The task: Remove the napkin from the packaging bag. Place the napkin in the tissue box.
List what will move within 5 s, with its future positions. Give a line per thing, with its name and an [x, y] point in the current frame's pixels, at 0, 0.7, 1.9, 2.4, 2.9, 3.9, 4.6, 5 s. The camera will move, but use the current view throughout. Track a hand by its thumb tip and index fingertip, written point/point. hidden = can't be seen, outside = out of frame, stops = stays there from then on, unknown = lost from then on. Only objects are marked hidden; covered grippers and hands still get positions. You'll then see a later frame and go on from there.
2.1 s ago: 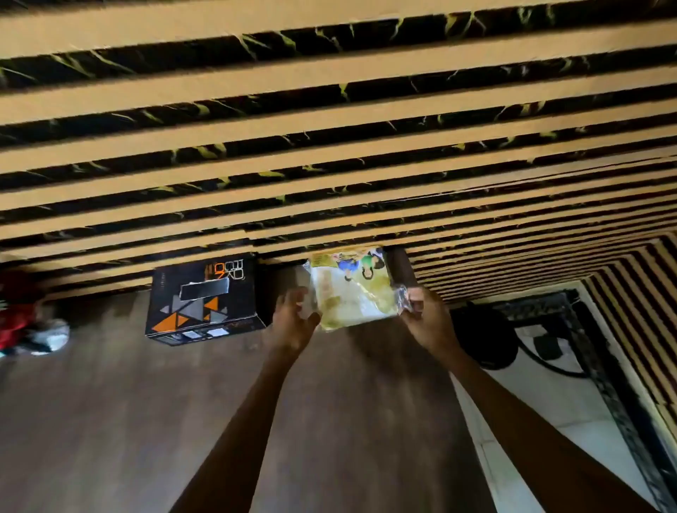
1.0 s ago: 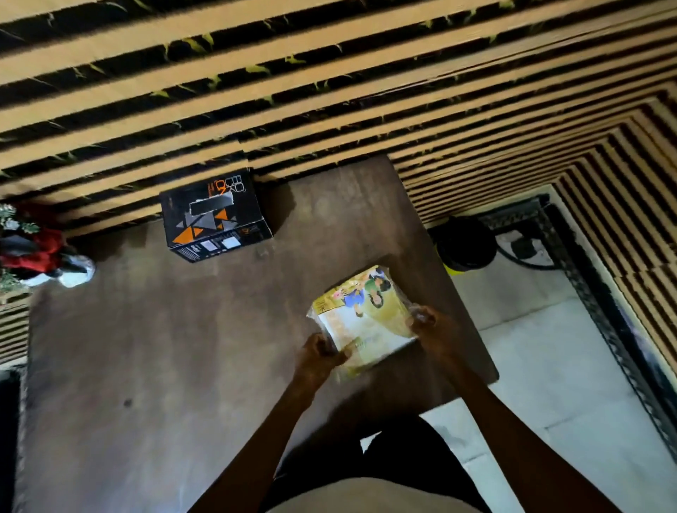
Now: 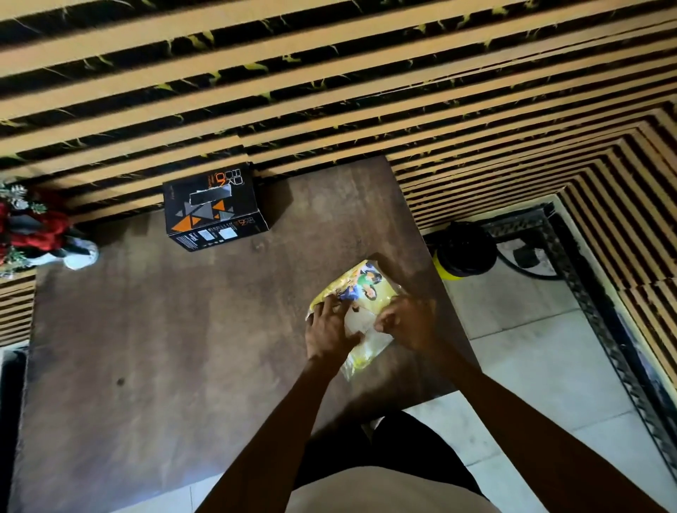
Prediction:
yellow and clear plastic packaging bag: [359, 314] [373, 314] [367, 314] [370, 327] [391, 329] [375, 278] stops
stack of white napkins with orange border: [360, 319] [374, 321] [364, 315] [375, 322] [388, 330] [393, 347] stops
left hand: [362, 335]/[349, 299] [383, 340]/[379, 344] [350, 337]/[336, 311] [322, 297]/[325, 307] [343, 311]/[342, 318] [323, 292]/[325, 296] [233, 254]/[235, 255] [176, 217]/[159, 213]
right hand: [376, 325]/[378, 328] [429, 361]/[428, 355] [376, 315]/[382, 310] unknown

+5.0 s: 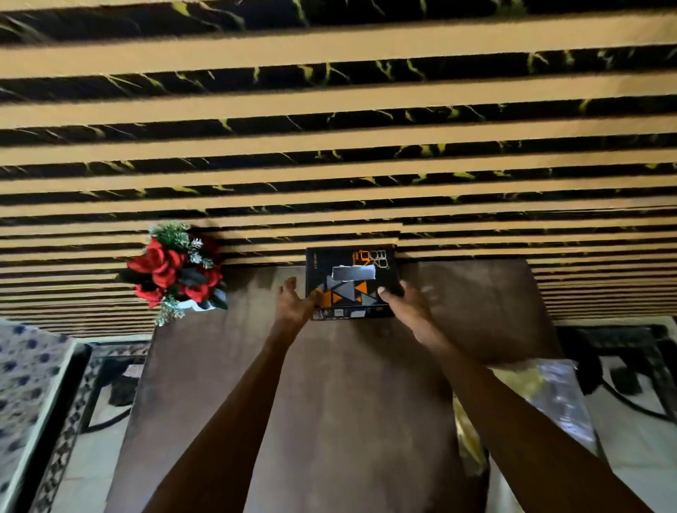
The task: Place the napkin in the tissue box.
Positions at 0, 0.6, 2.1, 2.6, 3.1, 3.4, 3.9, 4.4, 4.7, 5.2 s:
stack of white napkins with orange border: [506, 489] [506, 489] [506, 489] [506, 489] [506, 489] [530, 498] [541, 512] [534, 492] [444, 473] [437, 485]
black tissue box with orange triangles: [352, 282] [363, 379] [351, 490] [351, 491] [350, 490] [356, 490] [363, 499] [367, 506] outside outside
left hand: [322, 293]/[301, 281] [331, 415]/[317, 386] outside/[373, 435] outside/[375, 439] [421, 495]/[420, 462] outside/[424, 435] outside/[420, 426] outside/[419, 427] outside/[413, 438] [402, 497]/[410, 476]
right hand: [382, 288]/[398, 281] [413, 416]/[422, 386] [421, 487]/[418, 464] [446, 485]/[445, 483] [471, 496]/[468, 479] [550, 511]/[590, 507] outside outside [496, 489]/[481, 489] [472, 509]/[474, 493]

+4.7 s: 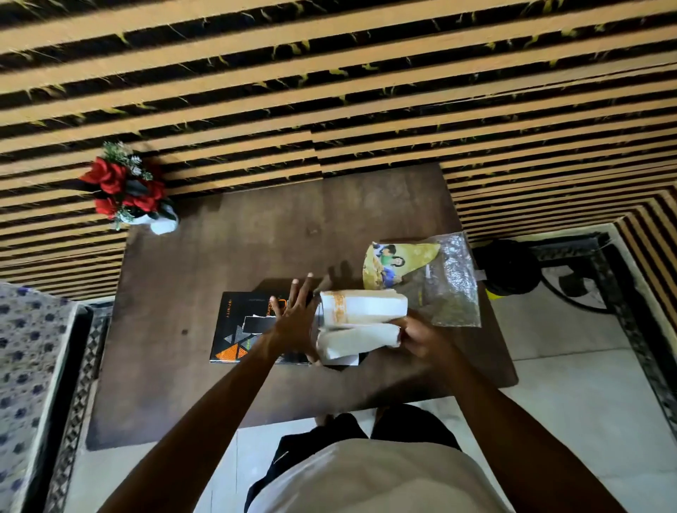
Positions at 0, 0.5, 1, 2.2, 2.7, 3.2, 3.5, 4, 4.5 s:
stack of white napkins with orange border: [360, 324] [350, 330] [340, 340] [356, 357] [353, 325] [373, 348] [361, 354] [347, 345] [341, 343]
black tissue box with orange triangles: [264, 328] [256, 328] [247, 328] stops
left hand: [320, 366]/[322, 289] [309, 323]/[317, 311] [310, 329]/[310, 322] [327, 359]/[346, 306] [332, 325]/[344, 312] [318, 320]/[318, 313] [308, 370]/[315, 313] [305, 380]/[320, 296] [309, 327]/[305, 308]
right hand: [390, 320]/[377, 321] [367, 332]/[370, 322] [349, 342]/[352, 324] [387, 355]/[381, 332] [372, 330]/[369, 316] [389, 360]/[381, 358] [371, 363]/[371, 358] [360, 355]/[358, 344] [357, 339]/[358, 339]

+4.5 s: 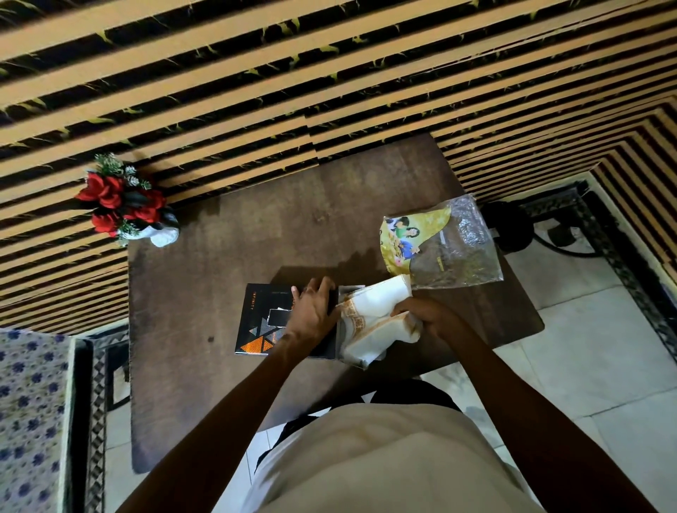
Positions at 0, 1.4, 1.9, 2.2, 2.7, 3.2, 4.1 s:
stack of white napkins with orange border: [376, 319] [372, 328] [368, 334] [363, 325] [354, 328] [342, 316] [284, 319]
left hand: [343, 309]/[335, 291] [345, 343]/[344, 292] [345, 349]/[350, 293] [345, 348]/[345, 289] [339, 352]/[341, 289] [328, 366]/[320, 289] [355, 351]/[351, 282]
right hand: [391, 312]/[392, 312] [373, 322]/[369, 315] [373, 333]/[365, 322] [363, 323]/[362, 316] [355, 325]/[357, 314] [334, 322]/[335, 308] [373, 314]/[383, 310]

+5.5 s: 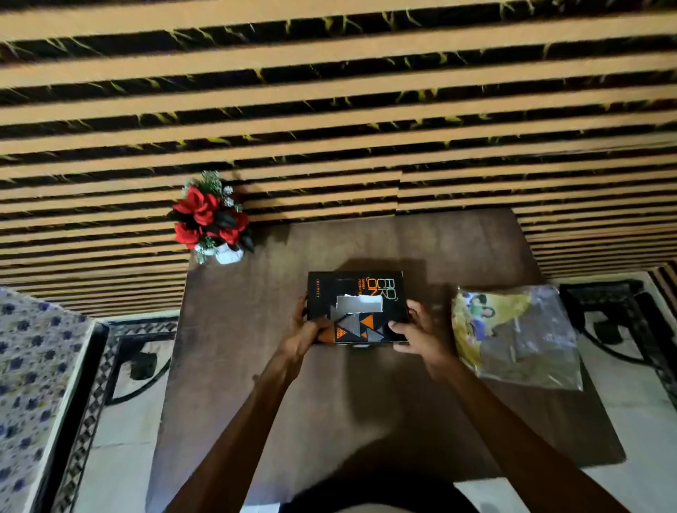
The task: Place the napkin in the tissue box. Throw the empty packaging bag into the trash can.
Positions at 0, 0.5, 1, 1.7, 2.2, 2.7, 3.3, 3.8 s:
yellow and clear plastic packaging bag: [516, 335] [516, 335] [516, 335] [512, 333] [568, 317] [641, 336] [600, 303] [548, 307]
stack of white napkins with orange border: [360, 304] [346, 224] [347, 217] hidden hidden hidden hidden hidden
black tissue box with orange triangles: [357, 309] [347, 238] [348, 235] [337, 235] [337, 235] [337, 235] hidden hidden
left hand: [330, 322]/[322, 293] [320, 245]/[314, 220] [324, 237]/[293, 218] [492, 334]/[468, 293] [562, 357]/[558, 340] [652, 340]/[643, 317] [599, 294]/[600, 287] [552, 304]/[546, 303]
right hand: [391, 326]/[401, 303] [372, 243]/[382, 228] [379, 235]/[390, 222] [504, 366]/[544, 342] [582, 333]/[601, 302] outside [615, 305]/[614, 301] [551, 312]/[551, 311]

